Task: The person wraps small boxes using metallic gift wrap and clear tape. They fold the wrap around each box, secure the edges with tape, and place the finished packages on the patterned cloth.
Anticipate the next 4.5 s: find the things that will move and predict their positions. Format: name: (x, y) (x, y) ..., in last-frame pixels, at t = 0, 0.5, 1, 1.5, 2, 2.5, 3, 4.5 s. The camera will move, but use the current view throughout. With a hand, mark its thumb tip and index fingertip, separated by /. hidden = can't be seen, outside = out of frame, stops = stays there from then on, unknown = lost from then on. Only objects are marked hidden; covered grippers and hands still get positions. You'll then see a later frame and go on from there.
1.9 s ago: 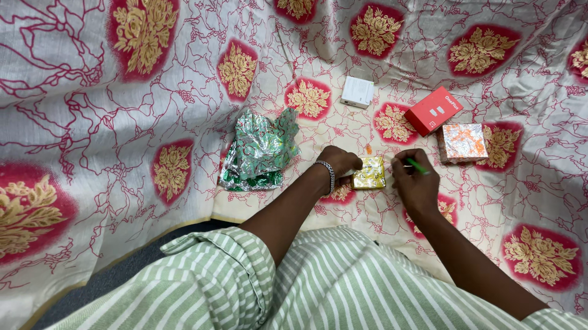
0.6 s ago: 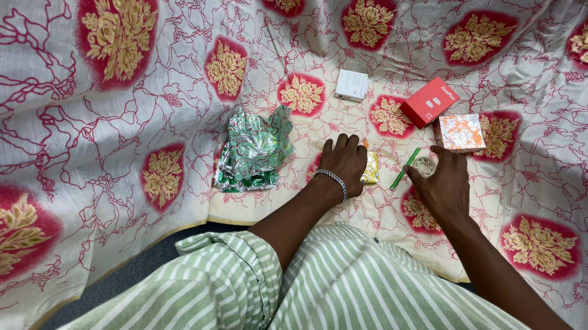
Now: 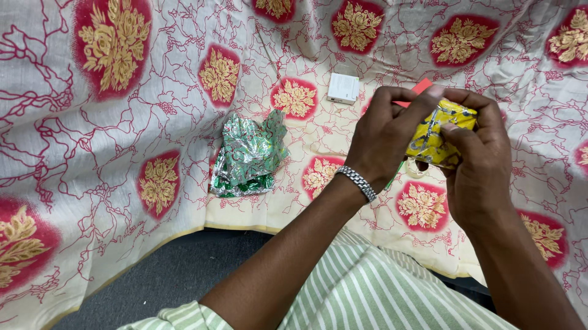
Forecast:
yellow heart-patterned wrapped box: (441, 133) (480, 127) (514, 121) (502, 127) (459, 110) (445, 94) (465, 58) (409, 92)
left hand: (429, 101)/(412, 109) (477, 92)/(460, 96) (535, 101)/(482, 98) (503, 60)/(467, 100) (442, 42)/(432, 83) (443, 83)/(430, 36) (454, 61)/(479, 4) (380, 79)/(385, 54)
right hand: (449, 125)/(450, 98) (505, 98)/(501, 81) (533, 104)/(527, 79) (576, 88)/(503, 84) (504, 62)/(473, 73) (490, 58)/(460, 64) (507, 37)/(528, 17) (400, 135)/(430, 55)

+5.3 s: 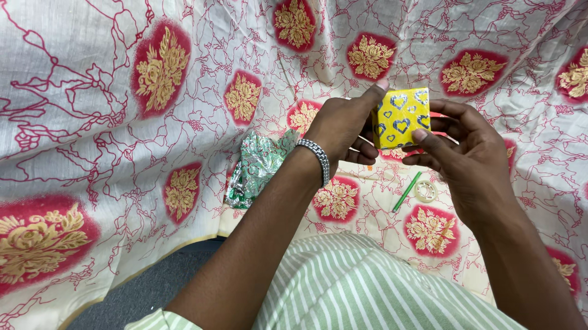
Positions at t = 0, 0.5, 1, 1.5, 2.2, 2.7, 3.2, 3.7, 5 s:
yellow heart-patterned wrapped box: (403, 118) (391, 119) (372, 122) (344, 115) (314, 107) stops
red OnePlus box: (422, 120) (422, 120) (422, 120) (422, 120) (422, 120) (422, 120) (430, 122) (353, 164) (340, 179)
pale green and silver foil sheet: (266, 158) (266, 158) (266, 158) (266, 158) (266, 158) (266, 158) (266, 158) (266, 158) (352, 134)
left hand: (383, 83)/(382, 128) (373, 111)/(362, 111) (323, 83)/(345, 110) (311, 79)/(327, 103) (285, 68)/(298, 94) (374, 87)/(373, 110) (414, 98)/(415, 124) (343, 158)/(364, 182) (306, 112)/(311, 108)
right hand: (421, 132)/(426, 107) (404, 134)/(412, 121) (392, 129)/(387, 119) (355, 114)/(354, 112) (322, 103)/(325, 102) (412, 131)/(414, 126) (431, 140)/(433, 137) (357, 185)/(368, 156) (362, 144)/(362, 134)

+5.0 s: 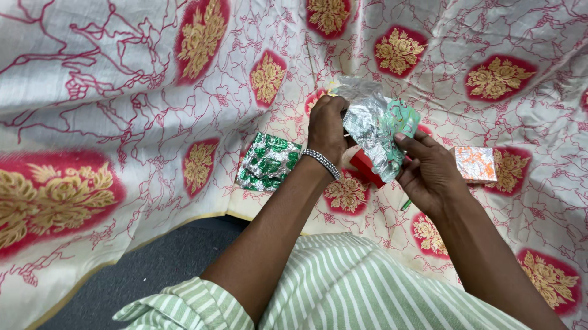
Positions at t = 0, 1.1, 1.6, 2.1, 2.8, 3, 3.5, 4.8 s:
pale green and silver foil sheet: (378, 126) (405, 125) (418, 117) (412, 122) (395, 111) (405, 129) (407, 138) (418, 146)
left hand: (347, 95)/(351, 92) (398, 103)/(386, 93) (361, 96)/(361, 92) (364, 85)/(361, 86) (398, 78)/(383, 50) (413, 92)/(419, 33) (425, 78)/(418, 77) (349, 108)/(350, 114)
right hand: (400, 134)/(398, 125) (438, 138)/(442, 130) (472, 144)/(470, 148) (478, 138)/(473, 140) (431, 102)/(430, 93) (427, 109)/(430, 95) (456, 102)/(467, 72) (447, 152)/(442, 153)

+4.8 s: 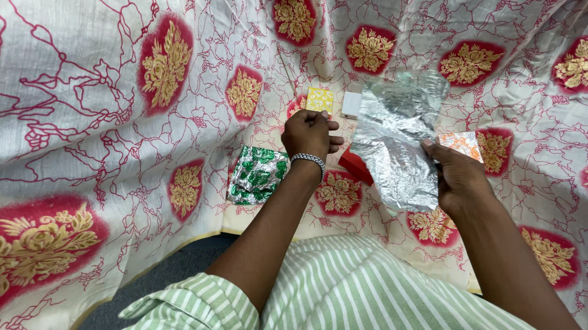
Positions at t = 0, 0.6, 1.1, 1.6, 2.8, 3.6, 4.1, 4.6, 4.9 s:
red OnePlus box: (355, 166) (372, 153) (350, 143) (297, 137) (373, 179) (279, 136) stops
small white box: (351, 105) (351, 105) (351, 105) (351, 105) (351, 105) (351, 105) (351, 105) (351, 105) (360, 96)
pale green and silver foil sheet: (400, 140) (460, 145) (433, 151) (360, 151) (361, 137) (361, 146) (371, 145) (367, 145) (365, 144)
left hand: (324, 112)/(326, 118) (373, 158)/(341, 140) (363, 159)/(321, 128) (320, 148)/(270, 124) (360, 172)/(351, 176) (295, 148)/(266, 131) (347, 125)/(347, 98) (348, 112)/(359, 86) (350, 107)/(350, 86)
right hand: (428, 144)/(424, 144) (487, 159)/(485, 159) (464, 159)/(465, 160) (384, 144)/(385, 146) (389, 176)/(382, 175) (362, 202)/(369, 169) (373, 178)/(382, 154) (363, 151)/(373, 129) (360, 154)/(371, 132)

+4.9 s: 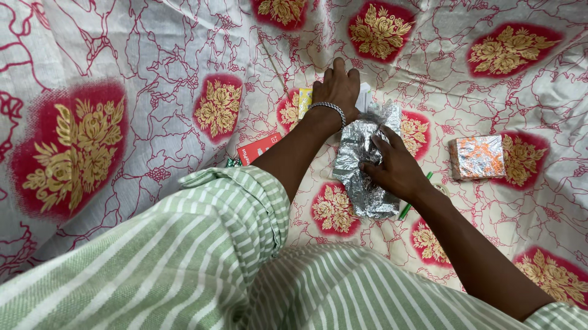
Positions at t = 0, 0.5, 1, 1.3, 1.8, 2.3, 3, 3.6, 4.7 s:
small white box: (362, 95) (401, 103) (428, 139) (436, 166) (455, 171) (448, 181) (417, 199) (383, 231) (364, 204)
left hand: (350, 110)/(350, 82) (396, 98)/(384, 76) (431, 152)/(409, 128) (436, 179)/(420, 155) (458, 205)/(441, 170) (467, 211)/(441, 172) (434, 191)/(402, 157) (366, 216)/(362, 216) (349, 230)/(355, 210)
right hand: (364, 168)/(377, 137) (408, 111)/(405, 101) (446, 149)/(468, 118) (458, 175)/(481, 132) (473, 188)/(488, 159) (507, 180)/(499, 175) (437, 209)/(439, 188) (378, 266)/(398, 223) (372, 225)/(370, 206)

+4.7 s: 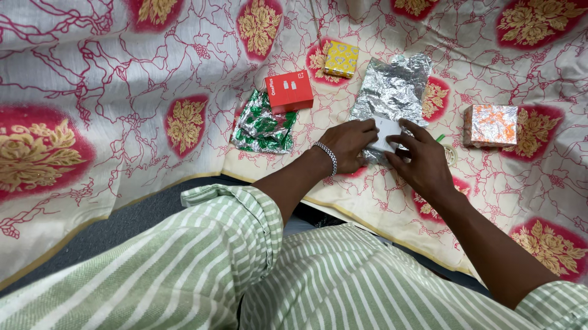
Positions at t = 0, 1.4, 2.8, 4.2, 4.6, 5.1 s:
small white box: (384, 134) (391, 128) (395, 126) (392, 122) hidden hidden
pale green and silver foil sheet: (392, 99) (392, 99) (406, 96) (400, 90) (404, 86) (412, 77)
left hand: (363, 160)/(373, 141) (374, 147)/(379, 137) (384, 128)/(385, 114) (374, 145)/(389, 133) (385, 131)/(393, 118) (393, 107)/(399, 95)
right hand: (387, 156)/(389, 139) (395, 150)/(394, 144) (398, 142)/(413, 134) (397, 144)/(398, 115) (402, 129)/(404, 117) (414, 112)/(417, 97)

